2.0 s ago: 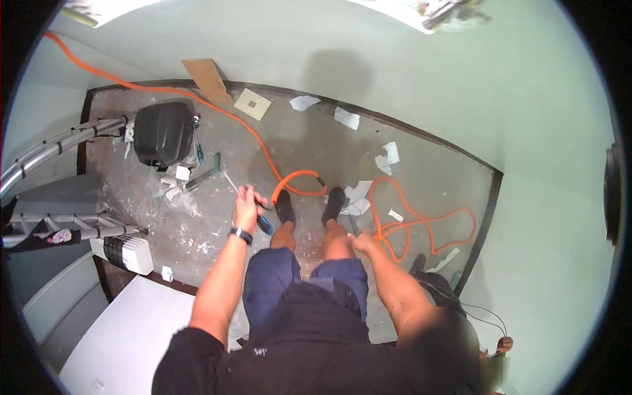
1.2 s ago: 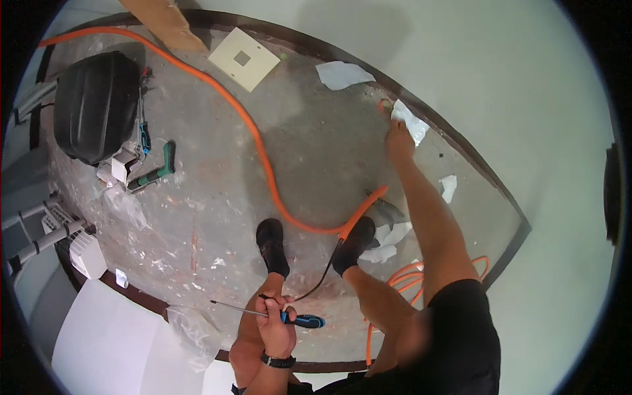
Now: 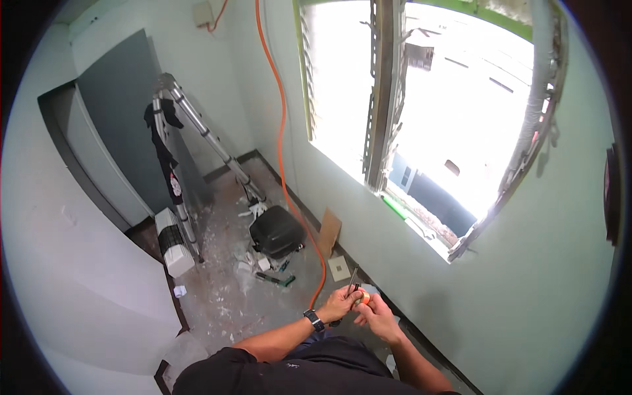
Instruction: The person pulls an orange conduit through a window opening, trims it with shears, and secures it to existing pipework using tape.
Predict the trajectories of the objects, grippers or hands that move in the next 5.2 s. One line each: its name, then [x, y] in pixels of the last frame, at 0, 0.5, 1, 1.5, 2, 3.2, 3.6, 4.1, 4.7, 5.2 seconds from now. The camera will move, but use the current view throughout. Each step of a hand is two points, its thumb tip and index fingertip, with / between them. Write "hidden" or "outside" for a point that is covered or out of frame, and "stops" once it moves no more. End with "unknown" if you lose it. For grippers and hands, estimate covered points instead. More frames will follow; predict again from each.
blue-handled screwdriver: [350, 287] [364, 297] [362, 299] [328, 277] [316, 273] [315, 284] [312, 285] [320, 290] [320, 291] [325, 299]
orange tape roll: [363, 297] [384, 301] [383, 306] [352, 283] [337, 280] [329, 305] [322, 307] [329, 310] [327, 312] [328, 320]
orange conduit with black tape band: [285, 193] [309, 227] [314, 236] [278, 219] [273, 215] [274, 227] [270, 215] [258, 187] [258, 163] [265, 183]
left hand: [362, 292]/[365, 291] [382, 298]/[383, 296] [382, 300]/[386, 294] [347, 280]/[352, 280] [334, 270]/[340, 272] [325, 295]/[329, 294] [320, 301]/[323, 301] [325, 305]/[330, 305] [325, 309]/[330, 309] [327, 319]/[332, 320]
right hand: [362, 303]/[361, 304] [381, 313]/[392, 300] [381, 319]/[394, 298] [346, 293]/[355, 277] [329, 290]/[337, 276] [332, 304]/[333, 300] [326, 309]/[327, 307] [327, 311]/[330, 307] [330, 314]/[334, 309] [327, 324]/[337, 313]

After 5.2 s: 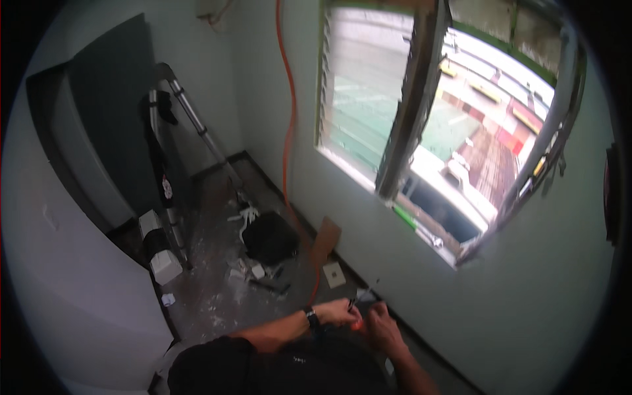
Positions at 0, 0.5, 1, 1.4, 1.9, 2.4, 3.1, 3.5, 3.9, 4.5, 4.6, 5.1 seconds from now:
blue-handled screwdriver: [353, 304] [347, 301] [349, 304] [345, 306] [349, 310] [349, 304] [354, 304] [360, 309] [366, 310] [360, 294] [365, 302] [366, 307]
orange tape roll: [357, 324] [356, 319] [355, 323] [354, 324] [356, 327] [364, 322] [374, 313] [378, 308] [379, 307] [381, 307] [385, 307] [383, 313]
orange conduit with black tape band: [286, 188] [310, 231] [308, 229] [310, 230] [313, 232] [313, 229] [315, 233] [316, 231] [316, 226] [314, 225] [318, 226] [309, 202]
left hand: [358, 323]/[360, 323] [357, 315]/[358, 316] [355, 319]/[355, 321] [354, 321]/[354, 321] [354, 324]/[353, 324] [353, 313]/[358, 309] [368, 303]/[369, 298] [369, 310]/[369, 306] [367, 311]/[371, 307] [374, 300]/[370, 304] [376, 307]/[372, 309] [381, 312]/[378, 310]
right hand: [361, 327]/[369, 316] [367, 321]/[368, 315] [365, 320]/[368, 315] [364, 323]/[365, 318] [365, 324]/[367, 318] [362, 330]/[369, 320] [377, 313]/[376, 309] [378, 311]/[380, 308] [380, 311]/[379, 303] [389, 318]/[393, 302] [393, 316]/[395, 299] [378, 318]/[388, 313]

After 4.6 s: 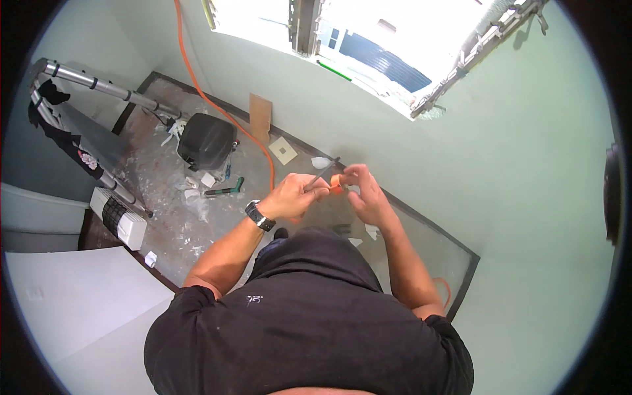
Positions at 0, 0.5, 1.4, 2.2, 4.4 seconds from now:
blue-handled screwdriver: [311, 183] [314, 189] [314, 118] [319, 143] [291, 179]
orange tape roll: [337, 184] [337, 191] [325, 159] hidden hidden
orange conduit with black tape band: [222, 113] [204, 96] [209, 90] [211, 83] [275, 149]
left hand: [326, 186]/[323, 189] [333, 191]/[331, 188] [335, 121]/[329, 111] [296, 111]/[308, 115] [297, 186]/[301, 189]
right hand: [350, 192]/[346, 171] [333, 199]/[344, 190] [312, 192]/[325, 161] [306, 193]/[310, 175] unknown

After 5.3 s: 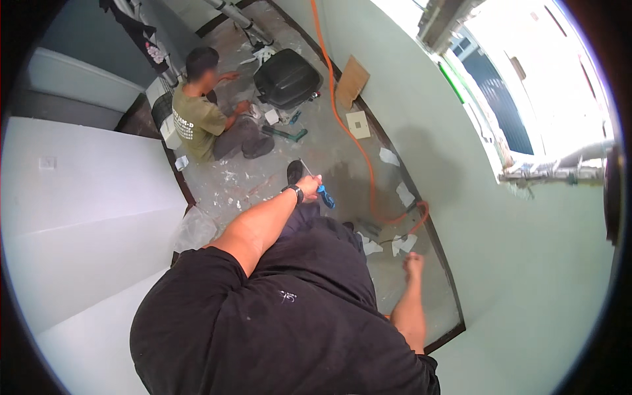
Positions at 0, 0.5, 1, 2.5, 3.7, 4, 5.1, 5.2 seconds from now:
blue-handled screwdriver: [320, 189] hidden hidden [325, 161] stops
orange conduit with black tape band: [354, 141] [332, 108] [356, 148] stops
long orange corrugated conduit: [408, 330] [408, 330] [408, 330] [408, 330] [408, 330] [326, 322] [336, 365] [335, 370]
left hand: [319, 175]/[321, 184] [307, 160]/[304, 165] [314, 142]/[315, 145] [241, 171]/[242, 172] [306, 323]/[309, 324] [289, 322]/[292, 322] [361, 343]/[351, 346] [354, 353]/[346, 347]
right hand: [411, 251]/[410, 254] [378, 209]/[386, 210] [339, 194]/[341, 191] [338, 184]/[345, 189] [323, 313]/[322, 313] [319, 312]/[316, 314] [321, 331]/[323, 328] [333, 349]/[335, 336]

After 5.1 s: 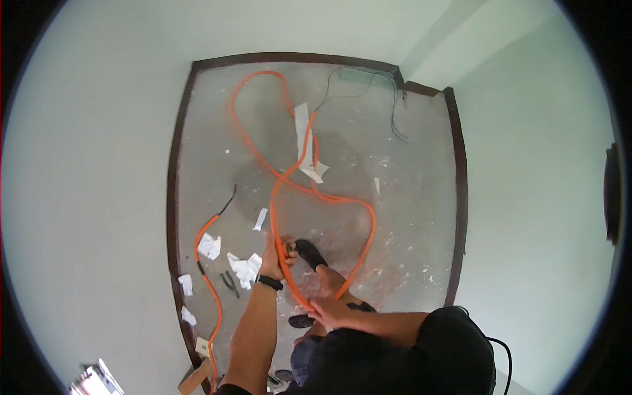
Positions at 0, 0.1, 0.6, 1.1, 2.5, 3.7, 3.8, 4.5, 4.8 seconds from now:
long orange corrugated conduit: [346, 199] [345, 211] [313, 342] [324, 361] [297, 347] [355, 259] [357, 257] [340, 260] [258, 279]
left hand: [276, 233]/[292, 241] [281, 258]/[290, 268] outside outside outside [355, 387]/[354, 389] [355, 376]/[354, 379] [320, 342]/[318, 339] [303, 329]/[307, 320]
right hand: [307, 311]/[308, 299] [313, 274]/[301, 277] [292, 299]/[291, 308] [283, 296]/[275, 304] outside [330, 257]/[330, 250] [339, 244]/[338, 237] [289, 212]/[287, 206] [266, 299]/[264, 294]

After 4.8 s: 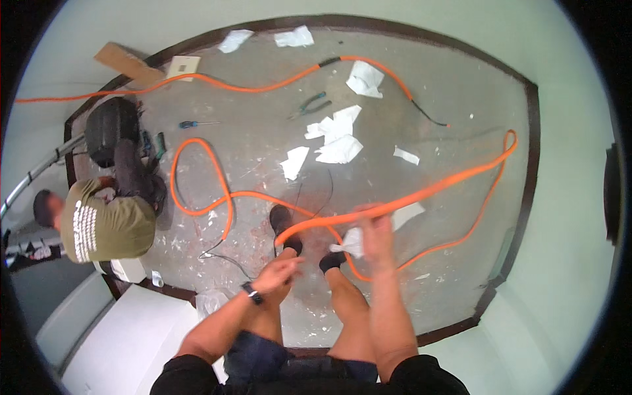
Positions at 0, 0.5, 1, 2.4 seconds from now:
long orange corrugated conduit: [395, 205] [193, 268] [66, 245] hidden
left hand: [288, 259]/[297, 257] [96, 295]/[106, 294] [114, 291]/[122, 294] unknown
right hand: [357, 216]/[361, 210] [383, 168]/[371, 177] unknown

